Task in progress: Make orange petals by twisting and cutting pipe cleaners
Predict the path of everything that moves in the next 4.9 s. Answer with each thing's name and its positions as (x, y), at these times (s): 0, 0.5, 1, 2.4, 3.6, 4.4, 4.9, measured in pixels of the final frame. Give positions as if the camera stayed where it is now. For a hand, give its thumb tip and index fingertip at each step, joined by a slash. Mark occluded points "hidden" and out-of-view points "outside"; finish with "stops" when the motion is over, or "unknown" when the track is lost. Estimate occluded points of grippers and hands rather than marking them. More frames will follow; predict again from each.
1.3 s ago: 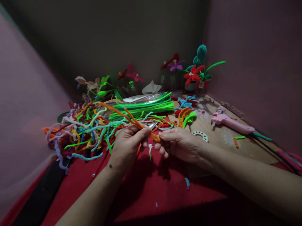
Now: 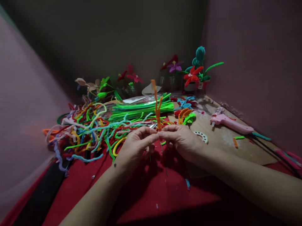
orange pipe cleaner petal: (159, 123) (161, 121) (165, 123) (155, 129) (156, 135) (156, 141) (154, 150)
left hand: (159, 134)/(158, 136) (164, 139)/(165, 144) (166, 142)/(161, 149) (157, 133)/(156, 138) (154, 139)/(158, 136) (155, 143)/(154, 146) (158, 149)/(151, 154)
right hand: (158, 136)/(161, 138) (160, 134)/(161, 136) (163, 126)/(165, 128) (156, 141)/(161, 145) (160, 144)/(164, 147) (159, 149)/(163, 151) (163, 151)/(162, 159)

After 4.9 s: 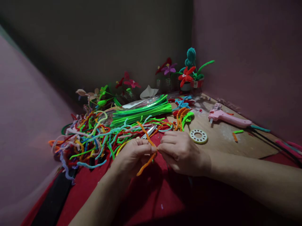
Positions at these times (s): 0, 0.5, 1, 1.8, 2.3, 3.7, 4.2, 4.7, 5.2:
orange pipe cleaner petal: (154, 151) (154, 150) (158, 137) (158, 139) (155, 144) (159, 156) (159, 148) (160, 145) (160, 145)
left hand: (158, 150)/(151, 155) (153, 146)/(158, 146) (157, 142)/(155, 148) (156, 143)/(155, 152) (154, 142)/(152, 151) (158, 140)/(156, 147) (153, 139)/(153, 142) (156, 138)/(156, 142) (156, 139)/(156, 141)
right hand: (162, 151)/(163, 159) (159, 146)/(160, 150) (162, 147)/(162, 154) (161, 147)/(160, 151) (158, 145)/(165, 154) (159, 149)/(166, 154) (156, 151)/(158, 158) (157, 150)/(162, 158) (160, 151)/(166, 160)

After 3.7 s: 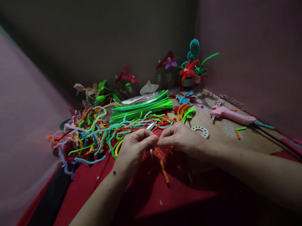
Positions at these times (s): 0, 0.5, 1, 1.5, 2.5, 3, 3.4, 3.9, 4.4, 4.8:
orange pipe cleaner petal: (158, 153) (158, 144) (160, 141) (159, 141) (160, 143) (161, 151) (164, 126) (159, 126) (161, 128) (159, 131)
left hand: (157, 136)/(155, 143) (153, 135)/(153, 138) (155, 133)/(156, 138) (156, 135)/(155, 137) (156, 134)/(156, 141) (157, 132)/(157, 138) (164, 143)/(168, 139) (156, 140)/(159, 136) (159, 140)/(162, 139) (157, 140)/(158, 134)
right hand: (159, 145)/(166, 151) (156, 147)/(157, 155) (157, 146)/(162, 154) (159, 148)/(165, 156) (158, 147)/(165, 155) (156, 144)/(160, 149) (164, 126)/(169, 131) (161, 130)/(165, 133) (163, 135)/(162, 137) (163, 137)/(162, 143)

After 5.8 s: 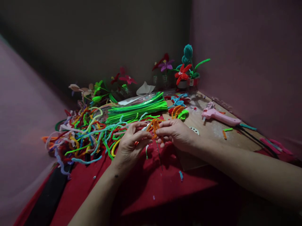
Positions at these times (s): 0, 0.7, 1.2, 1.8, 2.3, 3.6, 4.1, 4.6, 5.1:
orange pipe cleaner petal: (154, 127) (152, 135) (155, 130) (156, 128) (155, 127) (156, 127) (155, 130) (159, 132) (156, 129)
left hand: (150, 139)/(152, 138) (156, 145)/(152, 136) (151, 140)/(153, 137) (149, 141)/(152, 146) (156, 139)/(155, 137) (157, 135)/(157, 143) (156, 137)/(157, 147) (160, 138)/(158, 148) (155, 135)/(154, 141)
right hand: (156, 134)/(155, 134) (156, 144)/(156, 146) (157, 136)/(157, 136) (158, 132)/(159, 132) (156, 132)/(157, 133) (155, 131)/(160, 136) (155, 128)/(155, 130) (157, 124)/(158, 128) (155, 128)/(156, 130)

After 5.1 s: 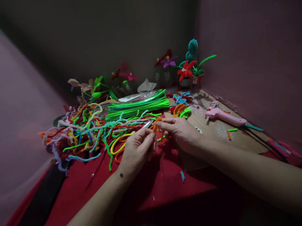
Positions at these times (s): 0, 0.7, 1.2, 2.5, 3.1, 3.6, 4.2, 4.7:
orange pipe cleaner petal: (157, 127) (152, 125) (154, 126) (159, 127) (162, 134) (156, 128) (155, 127) (153, 124)
left hand: (156, 134)/(155, 139) (155, 134)/(152, 137) (156, 133)/(154, 133) (155, 135)/(155, 137) (160, 139)/(158, 143) (157, 135)/(154, 140) (154, 133)/(153, 137) (151, 131)/(149, 128)
right hand: (157, 126)/(158, 128) (155, 127)/(160, 130) (156, 129)/(158, 131) (158, 135)/(157, 129) (160, 142)/(156, 133) (157, 124)/(158, 130) (156, 124)/(157, 126) (154, 130)/(153, 134)

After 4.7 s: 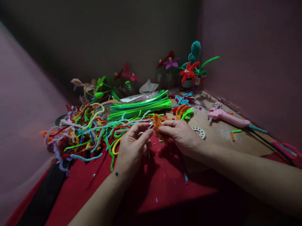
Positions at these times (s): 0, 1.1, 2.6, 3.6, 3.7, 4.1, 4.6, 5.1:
orange pipe cleaner petal: (157, 124) (154, 135) (154, 136) (159, 127) (158, 127) (156, 128) (154, 131) (156, 134)
left hand: (154, 130)/(152, 128) (153, 135)/(153, 130) (155, 134)/(153, 143) (157, 139)/(157, 145) (158, 140)/(158, 146) (155, 131)/(153, 134) (160, 137)/(160, 136) (156, 134)/(160, 136)
right hand: (158, 129)/(157, 133) (157, 143)/(163, 150) (158, 145)/(161, 151) (158, 135)/(164, 139) (158, 135)/(164, 140) (158, 137)/(165, 142) (158, 141)/(163, 145) (160, 146)/(165, 149)

